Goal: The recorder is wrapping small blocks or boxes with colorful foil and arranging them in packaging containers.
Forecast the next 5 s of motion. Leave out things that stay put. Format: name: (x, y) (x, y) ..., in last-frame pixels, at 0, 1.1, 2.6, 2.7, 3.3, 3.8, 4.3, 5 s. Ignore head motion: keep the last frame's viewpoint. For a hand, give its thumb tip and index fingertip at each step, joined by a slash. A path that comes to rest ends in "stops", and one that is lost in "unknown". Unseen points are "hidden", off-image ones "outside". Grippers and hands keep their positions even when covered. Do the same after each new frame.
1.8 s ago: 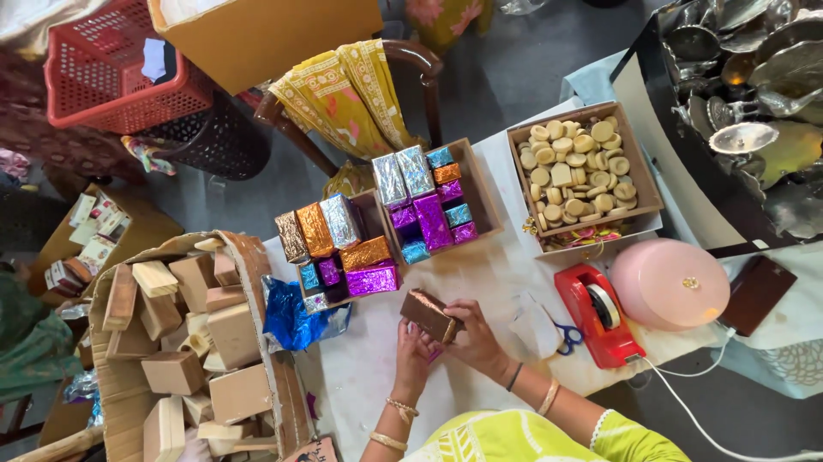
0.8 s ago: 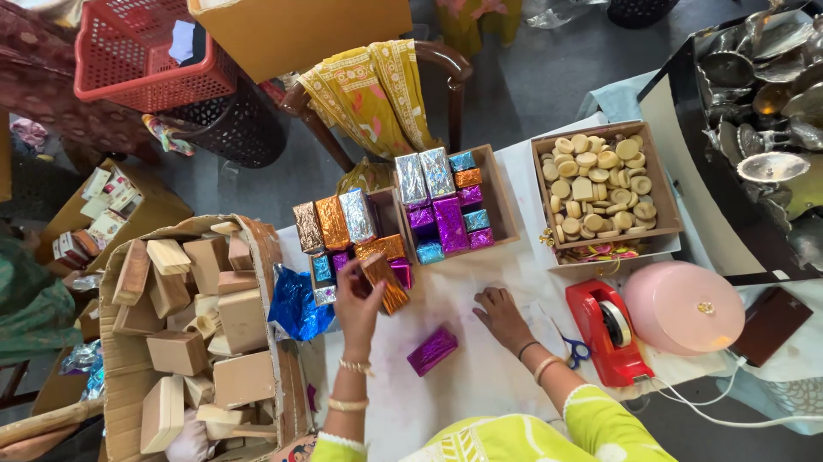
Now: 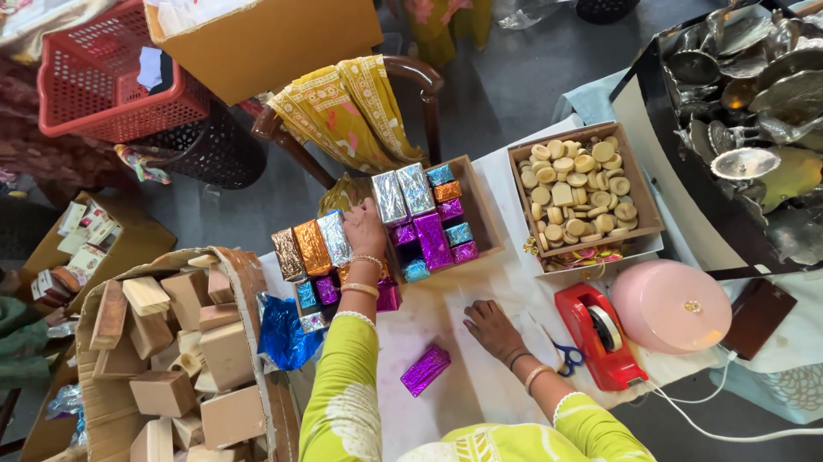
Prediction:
purple foil-wrapped block: (386, 296) (386, 296) (386, 296) (386, 296) (378, 304) (366, 283) (372, 242) (375, 228)
left hand: (370, 215)/(368, 208) (365, 238)/(374, 205) (369, 231)/(364, 233) (369, 228)/(367, 229) (375, 320)/(371, 287) (371, 302)/(352, 273) (371, 243)/(353, 241) (373, 235)/(375, 226)

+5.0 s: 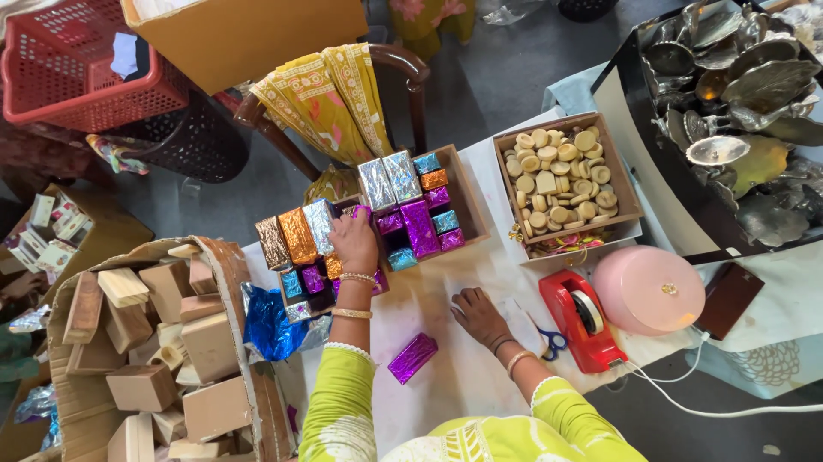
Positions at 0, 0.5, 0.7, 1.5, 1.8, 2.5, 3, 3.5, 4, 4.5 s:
purple foil-wrapped block: (413, 357) (413, 357) (413, 357) (413, 357) (416, 355) (385, 320) (312, 313) hidden hidden hidden
purple foil-wrapped block: (361, 216) (344, 203) (346, 206) (349, 220) stops
left hand: (359, 223)/(361, 215) (356, 218)/(351, 206) (359, 218)/(354, 213) (400, 294)/(397, 290) (417, 382)/(404, 337) (376, 342)/(370, 309) (304, 329)/(305, 299) (313, 304)/(316, 287) (313, 313)/(320, 287) (318, 310)/(324, 287)

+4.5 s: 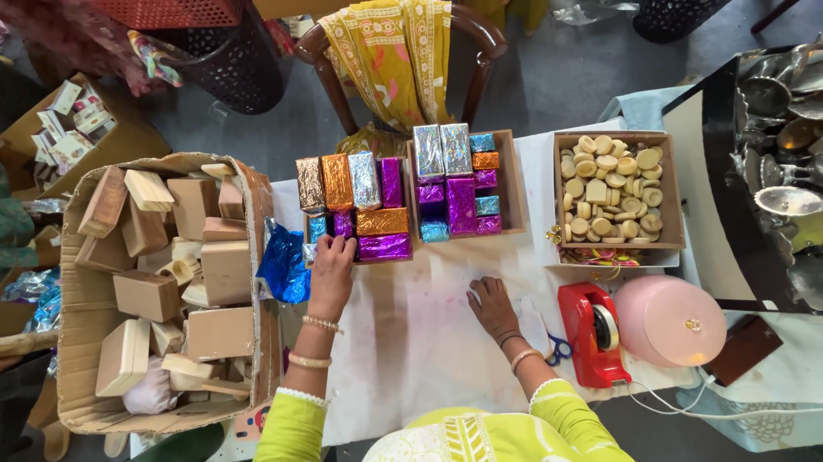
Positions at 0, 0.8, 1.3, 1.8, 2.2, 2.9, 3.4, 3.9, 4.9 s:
silver foil-wrapped block: (309, 253) (309, 253) (309, 253) (309, 253) (309, 253) (319, 256) (315, 255) (352, 272) (387, 157)
left hand: (341, 262)/(352, 241) (385, 238)/(368, 220) (392, 242)/(374, 224) (389, 233)/(376, 219) (370, 235)/(367, 221) (341, 249)/(314, 237) (307, 259)/(286, 253) (326, 265)/(318, 256) (367, 236)/(382, 211)
right hand: (470, 295)/(472, 285) (470, 295)/(473, 285) (470, 295)/(473, 286) (470, 295)/(473, 285) (469, 296)/(472, 286) (469, 295)/(472, 285) (468, 294)/(471, 285) (466, 294)/(469, 286) (385, 171)/(391, 152)

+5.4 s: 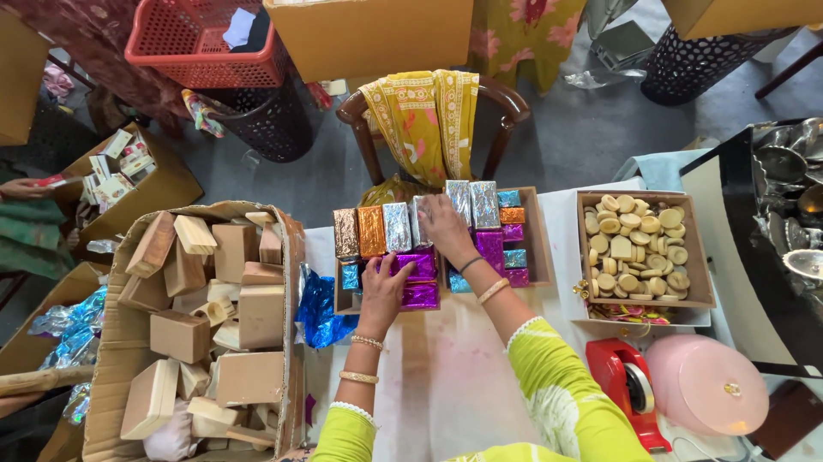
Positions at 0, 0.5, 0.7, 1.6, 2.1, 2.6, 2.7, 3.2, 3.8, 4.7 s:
left hand: (399, 281)/(412, 261) (400, 281)/(412, 258) (401, 283)/(412, 259) (408, 291)/(402, 262) (388, 344)/(387, 329) (387, 378)/(390, 363) (401, 393)/(405, 374) (432, 423)/(432, 377) outside/(396, 433) (261, 409)/(253, 402)
right hand: (417, 215)/(423, 203) (429, 217)/(428, 187) (429, 223)/(425, 196) (434, 233)/(433, 203) (457, 319)/(455, 312) (515, 419)/(506, 397) (521, 426)/(512, 403) (525, 418)/(520, 398) (524, 400)/(518, 383) (534, 401)/(530, 384)

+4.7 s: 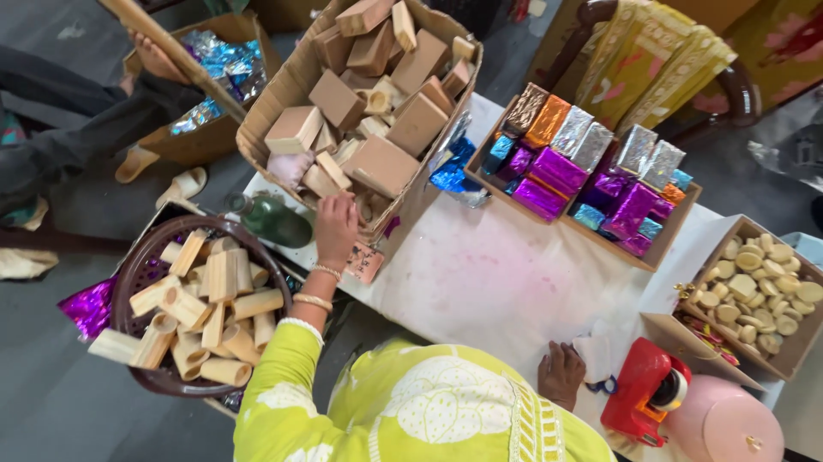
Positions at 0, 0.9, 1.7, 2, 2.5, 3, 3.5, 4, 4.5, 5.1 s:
small wooden box with swivel lid: (333, 171) (333, 225) (512, 295) (503, 298) (487, 311) (490, 315) (536, 318) (541, 308) stops
small white plastic bag: (597, 355) (597, 355) (592, 352) (561, 317) (506, 286) (504, 294) (568, 342) stops
left hand: (355, 208)/(352, 199) (324, 216)/(318, 200) (479, 313)/(494, 309) (473, 327)/(487, 300) (468, 327)/(487, 295) (467, 324)/(497, 291) (487, 309)/(526, 288) (464, 321)/(475, 266) stops
right hand: (546, 356)/(552, 341) (541, 356)/(549, 342) (576, 368)/(579, 349) (548, 333)/(552, 310) (495, 300)/(497, 287) (486, 318)/(485, 309) (533, 358)/(547, 343) (653, 338)/(667, 333) (710, 275)/(727, 269) (699, 267)/(722, 265)

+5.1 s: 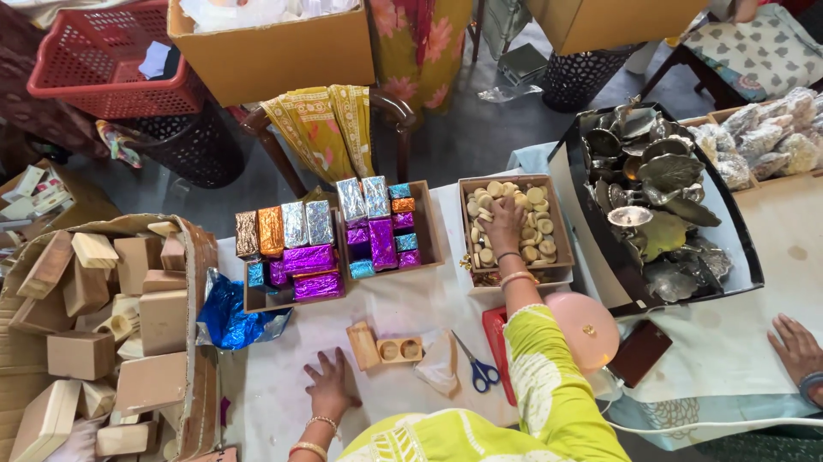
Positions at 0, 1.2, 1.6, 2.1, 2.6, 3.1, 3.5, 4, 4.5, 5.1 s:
small wooden box with swivel lid: (397, 350) (397, 350) (397, 350) (397, 350) (356, 336) (359, 339) (357, 336) (350, 333) (367, 335) (383, 332)
right hand: (478, 220)/(488, 209) (418, 365)/(401, 350) (393, 350)/(397, 338) (389, 345)/(387, 339) (378, 373)/(349, 353) (388, 361)/(351, 330) (382, 365)/(353, 325) (373, 364)/(341, 324) (384, 361)/(358, 319) (402, 359)/(386, 304)

